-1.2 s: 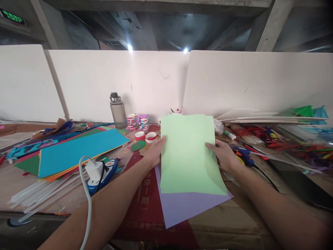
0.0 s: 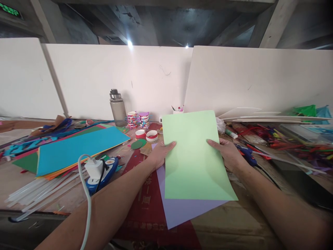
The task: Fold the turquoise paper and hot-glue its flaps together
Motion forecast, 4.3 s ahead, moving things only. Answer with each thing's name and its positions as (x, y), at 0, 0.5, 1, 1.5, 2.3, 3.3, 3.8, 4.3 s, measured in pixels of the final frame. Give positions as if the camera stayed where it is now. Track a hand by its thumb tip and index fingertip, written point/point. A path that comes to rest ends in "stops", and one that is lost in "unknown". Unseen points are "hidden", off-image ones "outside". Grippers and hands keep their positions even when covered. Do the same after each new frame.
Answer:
light green paper sheets: (194, 154) (190, 151) (186, 145) (182, 145) (188, 160) (181, 157) (190, 172) (180, 142)
left hand: (178, 143)/(179, 141) (177, 141)/(176, 139) (173, 139)/(172, 136) (171, 137)/(173, 138) (170, 144)/(171, 142) (161, 146)/(157, 148) (176, 152)/(175, 154) (162, 127)/(170, 137)
right hand: (207, 142)/(206, 141) (206, 144)/(203, 143) (215, 135)/(216, 139) (206, 149)/(207, 128) (205, 148)/(203, 146) (202, 164)/(199, 166) (207, 164)/(203, 163) (202, 154)/(203, 154)

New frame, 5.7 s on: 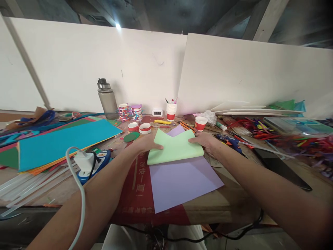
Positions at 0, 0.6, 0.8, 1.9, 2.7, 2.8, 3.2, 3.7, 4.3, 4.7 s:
light green paper sheets: (175, 148) (178, 145) (179, 136) (180, 131) (184, 130) (184, 128) (179, 132) (178, 129) (184, 128) (186, 127)
left hand: (162, 149)/(161, 140) (166, 146)/(164, 141) (169, 131)/(166, 131) (167, 130)/(164, 133) (169, 133)/(167, 136) (163, 126)/(165, 130) (157, 123)/(165, 128) (161, 127)/(165, 127) (164, 131)/(163, 130) (168, 133)/(169, 128)
right hand: (186, 141)/(188, 139) (191, 138)/(191, 138) (194, 132)/(194, 131) (198, 127)/(201, 124) (197, 131)/(196, 127) (197, 130)/(196, 126) (194, 137)/(193, 130) (194, 133)/(192, 127) (197, 130)/(198, 125) (200, 128)/(201, 124)

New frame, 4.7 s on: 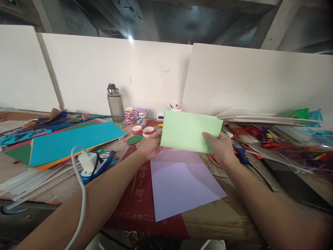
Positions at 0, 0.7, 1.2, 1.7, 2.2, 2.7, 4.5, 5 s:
purple paper sheet: (182, 179) (182, 179) (182, 179) (182, 179) (182, 179) (182, 179) (206, 132) (215, 126)
right hand: (203, 133)/(205, 129) (201, 134)/(202, 131) (205, 132)/(205, 129) (207, 132)/(211, 129) (207, 132)/(212, 129) (202, 133)/(200, 133) (220, 126)/(220, 126) (230, 124)/(230, 123)

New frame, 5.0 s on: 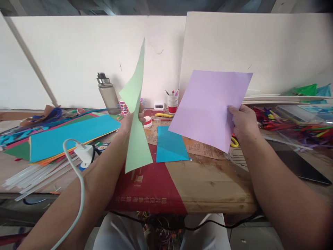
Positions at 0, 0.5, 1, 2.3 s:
light green paper sheets: hidden (156, 115) (164, 113) (176, 144)
purple paper sheet: (211, 109) (206, 112) (200, 130) hidden
right hand: (228, 107)/(228, 105) (222, 109)/(223, 108) (209, 116)/(209, 114) unknown

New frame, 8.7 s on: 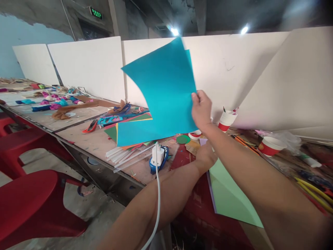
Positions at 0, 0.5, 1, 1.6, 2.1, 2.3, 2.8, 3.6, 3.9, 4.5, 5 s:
turquoise paper sheets: (165, 90) (250, 124) (241, 150) (237, 167) (236, 160) (237, 159) (240, 162) (231, 178) (234, 179) (233, 179) (227, 176)
right hand: (194, 92)/(193, 102) (274, 129)/(270, 131) (274, 147)/(268, 146) (257, 157)/(261, 157) (265, 150)/(262, 152) (266, 149)/(265, 152) (265, 150)/(262, 147) (248, 160)/(251, 152) (229, 169)/(226, 155) (229, 167)/(226, 154) (234, 160)/(237, 150)

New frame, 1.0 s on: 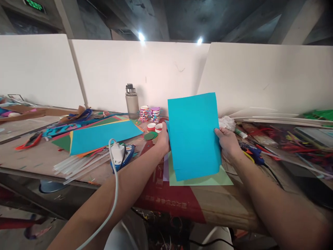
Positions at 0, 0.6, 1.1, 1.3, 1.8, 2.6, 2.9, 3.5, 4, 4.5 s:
turquoise paper sheets: (194, 137) (195, 152) (194, 146) (193, 144) (195, 147) (193, 162) (194, 163) (193, 163) (189, 161) (186, 164)
left hand: (166, 119)/(178, 125) (180, 130)/(179, 130) (171, 123)/(175, 127) (180, 126)/(180, 126) (183, 130)/(180, 124) (179, 140)/(175, 134) (179, 141)/(175, 133) (174, 142)/(174, 134) (169, 142)/(172, 136) (170, 142)/(171, 136)
right hand: (213, 129)/(211, 130) (207, 140)/(210, 139) (211, 133)/(211, 136) (211, 132)/(212, 135) (209, 133)/(208, 131) (202, 144)/(205, 137) (188, 154)/(187, 144) (188, 153)/(188, 143) (192, 147)/(196, 138) (198, 144)/(199, 139)

